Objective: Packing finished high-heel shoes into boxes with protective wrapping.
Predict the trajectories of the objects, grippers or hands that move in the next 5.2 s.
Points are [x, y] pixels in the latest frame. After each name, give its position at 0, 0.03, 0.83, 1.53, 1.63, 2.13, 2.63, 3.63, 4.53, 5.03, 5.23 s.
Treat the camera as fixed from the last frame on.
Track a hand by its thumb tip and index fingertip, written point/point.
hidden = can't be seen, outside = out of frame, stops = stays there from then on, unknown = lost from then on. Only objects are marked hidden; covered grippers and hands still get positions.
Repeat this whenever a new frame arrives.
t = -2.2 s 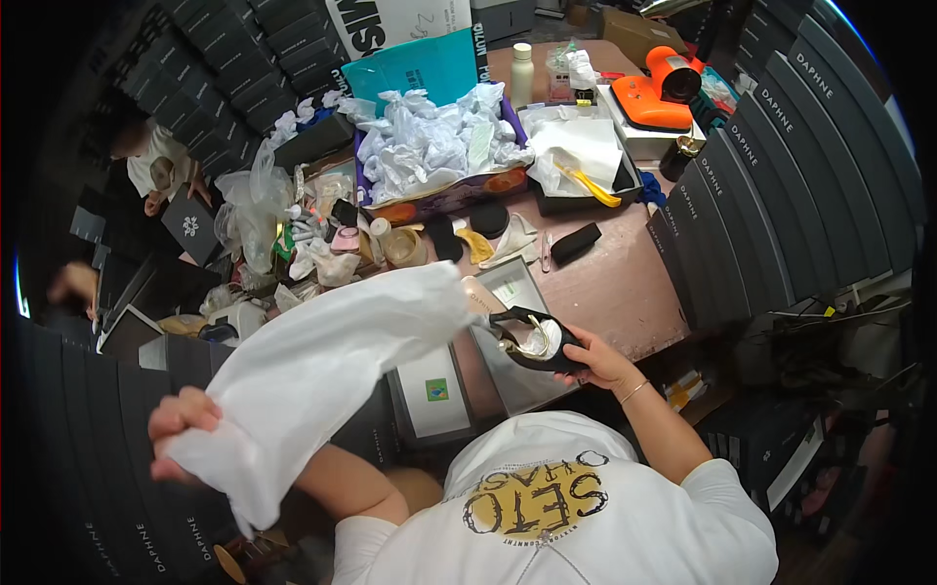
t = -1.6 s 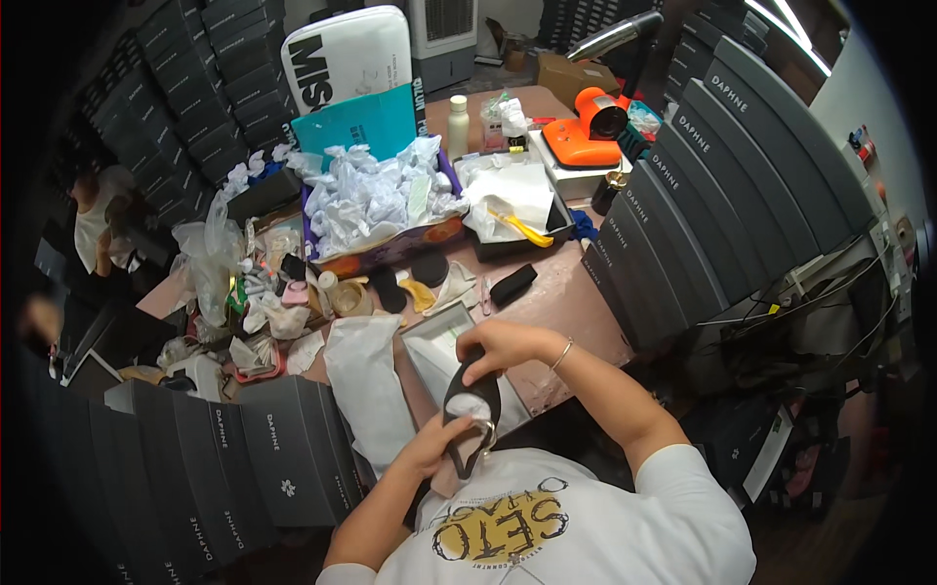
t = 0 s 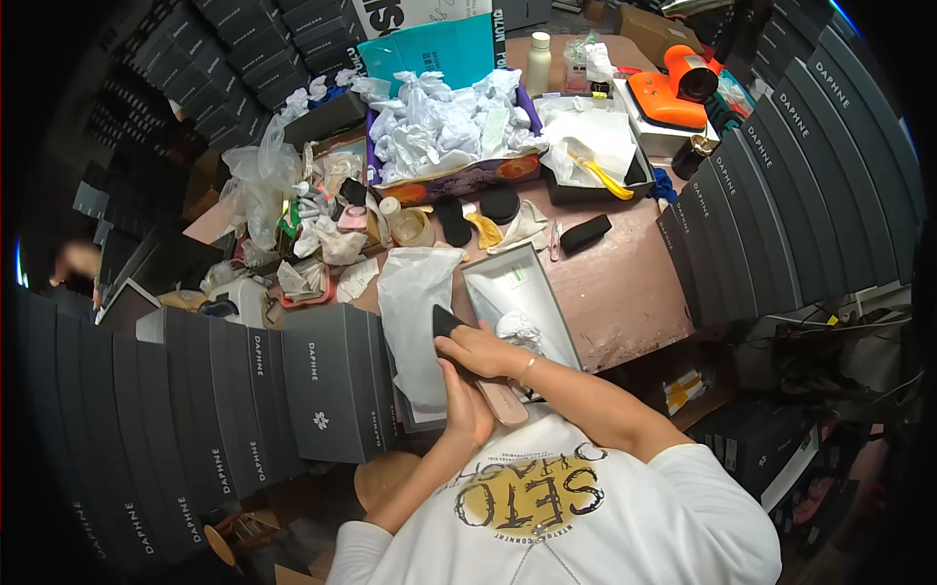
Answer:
black pointed high-heel shoe: [471, 366] [472, 363] [469, 367] [467, 371] [467, 371] [481, 365] [498, 372] [475, 434] [418, 350] stops
black pointed high-heel shoe: hidden hidden hidden hidden hidden hidden hidden hidden [475, 334] [465, 305] [520, 364]
white translucent shoe bag: [501, 310] [501, 310] [501, 310] [501, 310] [501, 310] [501, 310] [501, 310] [501, 310] [474, 341] [476, 380] [487, 438]
crumpled white paper wad: [517, 328] [517, 328] [517, 328] [466, 375] [458, 372] [466, 357] hidden hidden hidden hidden hidden
left hand: [436, 357]/[477, 345] [432, 356]/[472, 344] [459, 355]/[454, 347] [478, 400]/[475, 376] [481, 400]/[480, 377] [488, 392]/[493, 371] [445, 488]/[438, 484] [492, 459]/[480, 449] [493, 385]/[479, 371] [449, 411]/[453, 389] [450, 410]/[464, 396]
right hand: [440, 350]/[454, 352] [438, 348]/[457, 352] [481, 420]/[476, 384] [483, 380]/[474, 367] [471, 376]/[466, 364] [477, 361]/[470, 319] [484, 399]/[461, 391] [540, 409]/[516, 385] [513, 345]/[517, 290] [520, 470]/[496, 460] [538, 390]/[512, 356]

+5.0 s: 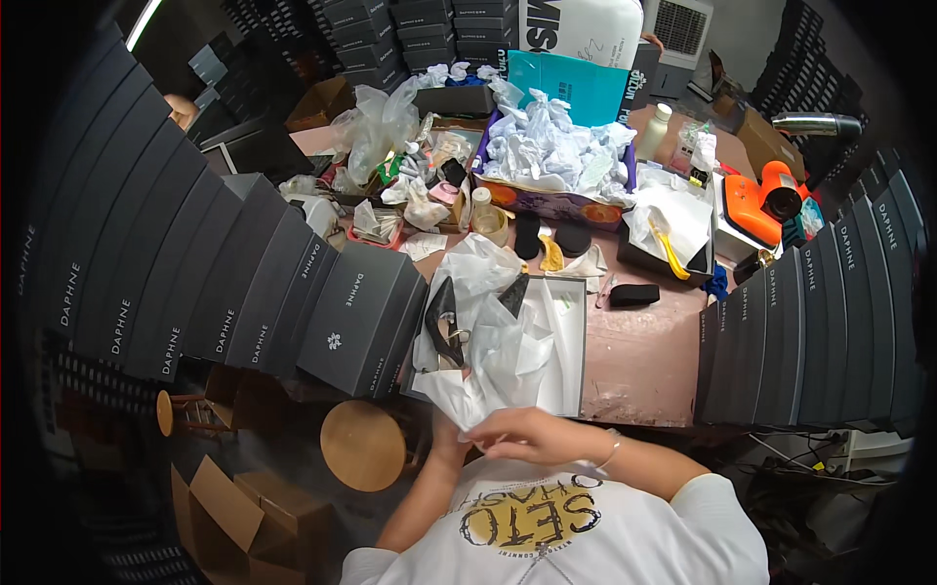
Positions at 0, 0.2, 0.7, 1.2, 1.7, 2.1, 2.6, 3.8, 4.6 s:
black pointed high-heel shoe: [509, 304] [534, 372] [601, 344] [586, 378] [473, 409] [459, 421] [354, 554] [430, 423] [426, 437]
white translucent shoe bag: [495, 358] [478, 420] [462, 327] [541, 325] [528, 359] stops
crumpled white paper wad: hidden hidden [597, 341] [596, 378] [478, 410] [465, 415] [573, 333] hidden hidden
left hand: [451, 387]/[463, 371] [451, 387]/[469, 383] [361, 342]/[390, 322] [530, 337]/[523, 318] [487, 421]/[481, 404] [474, 431]/[465, 412] [334, 559]/[336, 550] [400, 454]/[405, 429] [393, 414]/[381, 406]
right hand: [491, 457]/[474, 439] [540, 396]/[531, 358] [612, 352]/[612, 354] [617, 378]/[619, 363] [468, 385]/[456, 367] [475, 422]/[452, 407] [570, 347]/[570, 327] [414, 426]/[433, 427] [409, 467]/[415, 441]

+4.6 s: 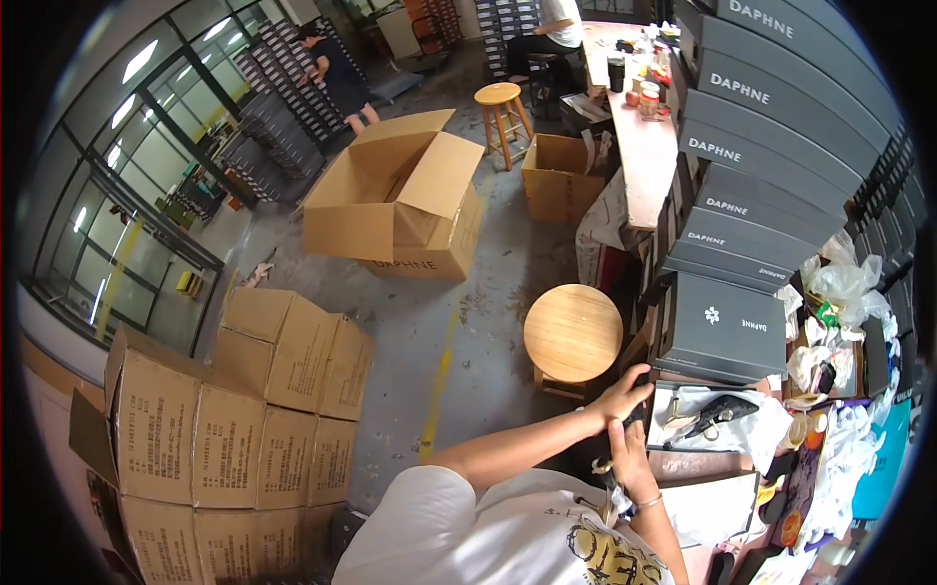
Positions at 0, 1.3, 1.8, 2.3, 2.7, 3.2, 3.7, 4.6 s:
black pointed high-heel shoe: [632, 424] [638, 440] [641, 441] [635, 439] [631, 442] [664, 406] [671, 461] [676, 483]
crumpled white paper wad: hidden hidden hidden hidden hidden hidden [703, 507] [687, 480]
left hand: [651, 387]/[647, 366] [677, 400]/[671, 372] [676, 398]/[670, 368] [664, 396]/[656, 372] [660, 394]/[649, 371] [641, 406]/[656, 424] [653, 476]/[667, 454] [651, 499]/[665, 477]
right hand: [615, 421]/[624, 412] [625, 470]/[629, 442] [629, 441]/[643, 426] [620, 442]/[633, 426] [620, 442]/[634, 424] [627, 443]/[648, 418] [693, 512]/[709, 504] [683, 481]/[735, 468]

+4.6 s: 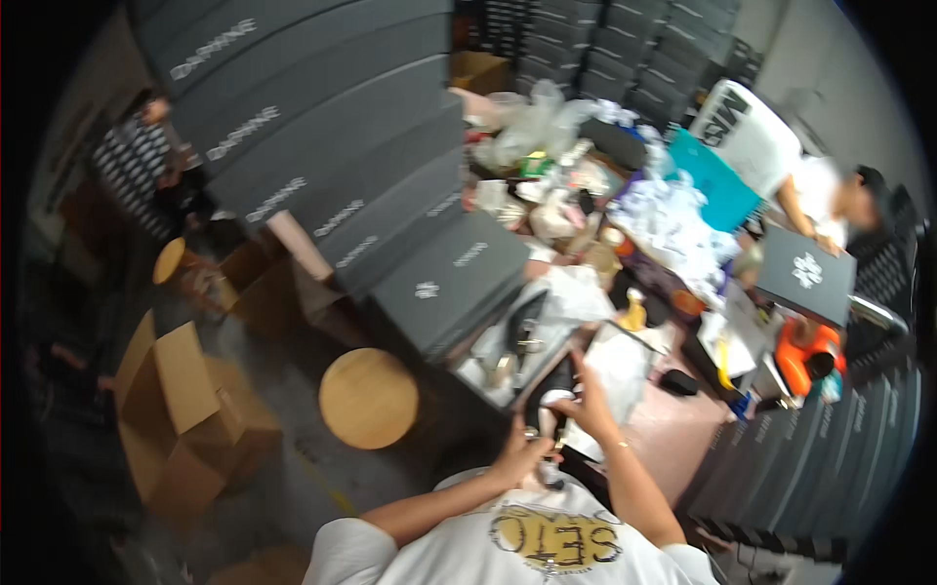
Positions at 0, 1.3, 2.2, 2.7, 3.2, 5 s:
black pointed high-heel shoe: [550, 409] [527, 395] [590, 358] [577, 302] [564, 304] [615, 367]
black oval sponge: [678, 383] [678, 383] [661, 388] [572, 442] [568, 390] [618, 422]
left hand: [549, 440]/[539, 415] [484, 379]/[536, 391] [555, 384]/[581, 393] [565, 324]/[577, 337] [562, 338]/[571, 350] [508, 339]/[518, 343]
right hand: [554, 401]/[577, 351] [540, 446]/[540, 434] [661, 395]/[669, 376] [595, 459]/[595, 433] [576, 417]/[578, 387] [622, 418]/[618, 395]

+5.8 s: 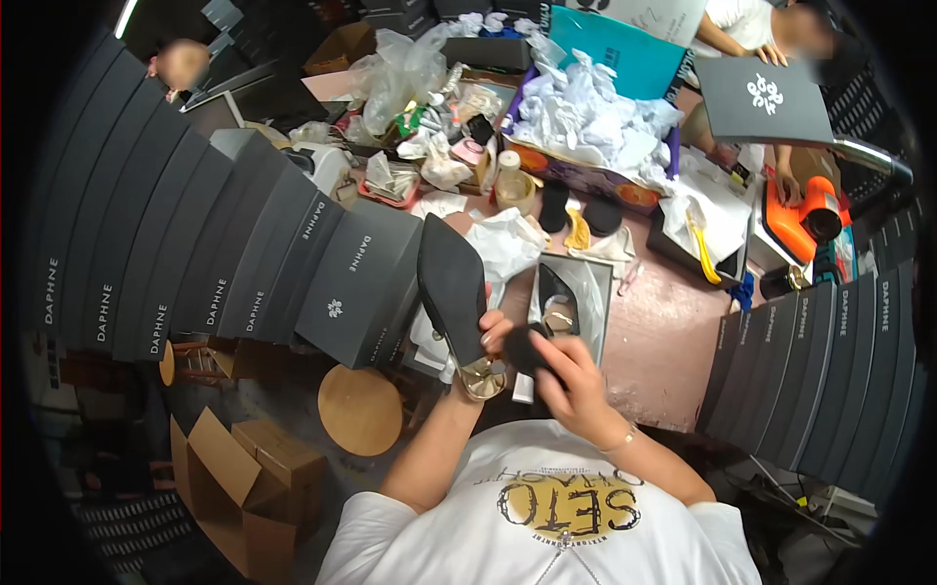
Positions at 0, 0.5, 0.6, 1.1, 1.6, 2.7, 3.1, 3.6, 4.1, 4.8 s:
black pointed high-heel shoe: [457, 300] [509, 328] [534, 362] [546, 394] [477, 327] [662, 378] [634, 373] [687, 364] stops
black pointed high-heel shoe: [556, 304] [556, 304] [556, 304] [556, 304] [556, 304] [553, 321] [578, 366] [575, 362] [610, 332] [623, 386]
white translucent shoe bag: [502, 249] [502, 249] [502, 249] [502, 249] [502, 249] [502, 249] [502, 249] [502, 249] [502, 249] [481, 273]
black oval sponge: [527, 355] [577, 333] [547, 356] [552, 298] [638, 306] stops
left hand: [466, 310]/[485, 283] [509, 362]/[530, 362] [526, 376]/[546, 386] [536, 418]/[550, 436] [472, 357]/[469, 335] [546, 343]/[540, 331] [571, 389]/[598, 388] [565, 384]/[593, 385] [587, 406]/[578, 354] [500, 261]/[487, 263]
right hand: [540, 379]/[527, 348] [583, 342]/[572, 312] [541, 348]/[530, 328] [556, 301]/[556, 290] [595, 349]/[606, 317] [676, 405]/[648, 405] [646, 404]/[612, 394] [680, 393]/[664, 389] [569, 409]/[616, 348] [612, 447]/[615, 385]

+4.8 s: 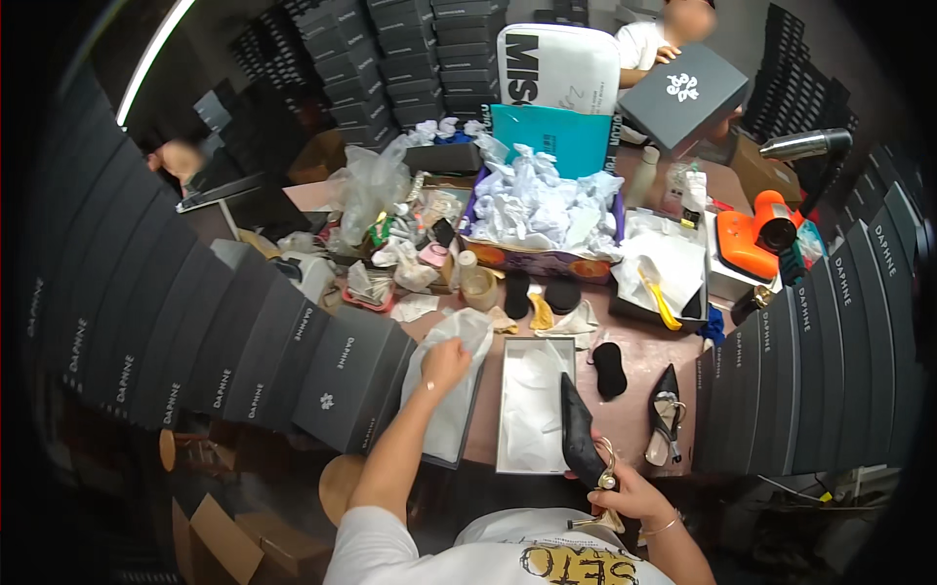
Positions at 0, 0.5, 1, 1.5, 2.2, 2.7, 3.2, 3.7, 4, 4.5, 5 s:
black pointed high-heel shoe: [665, 415] [665, 415] [665, 415] [665, 415] [665, 415] [665, 415] [665, 415] [670, 410] [645, 429] [535, 443] [551, 463]
black pointed high-heel shoe: [583, 443] [477, 499] [490, 499] [589, 497] [522, 400] [589, 449] [546, 398] [542, 410] hidden hidden hidden
white translucent shoe bag: [451, 366] [415, 473] [416, 501] [552, 473] [525, 429] [584, 442] [558, 394] [549, 415] [549, 415] hidden hidden
white translucent shoe bag: [533, 407] [533, 407] [533, 407] [533, 407] [533, 407] [533, 407] [485, 309] [480, 332] [516, 357] [520, 361] [518, 372]
left hand: [467, 353]/[457, 357] [447, 486]/[423, 477] [439, 472]/[447, 457] [584, 503]/[603, 480] [479, 424]/[504, 416] [530, 459]/[543, 425] [424, 301]/[431, 300] [484, 386]/[473, 385] [519, 423]/[532, 424] [479, 409]/[510, 390] [505, 449]/[540, 432]
right hand: [588, 500]/[583, 445] [495, 497]/[490, 481] [514, 465]/[496, 472] [604, 445]/[580, 442] [540, 422]/[526, 393] [597, 472]/[593, 456] [528, 442]/[548, 412] [653, 441]/[676, 412] [640, 489]/[654, 431] [546, 428]/[538, 417] [570, 441]/[546, 428]

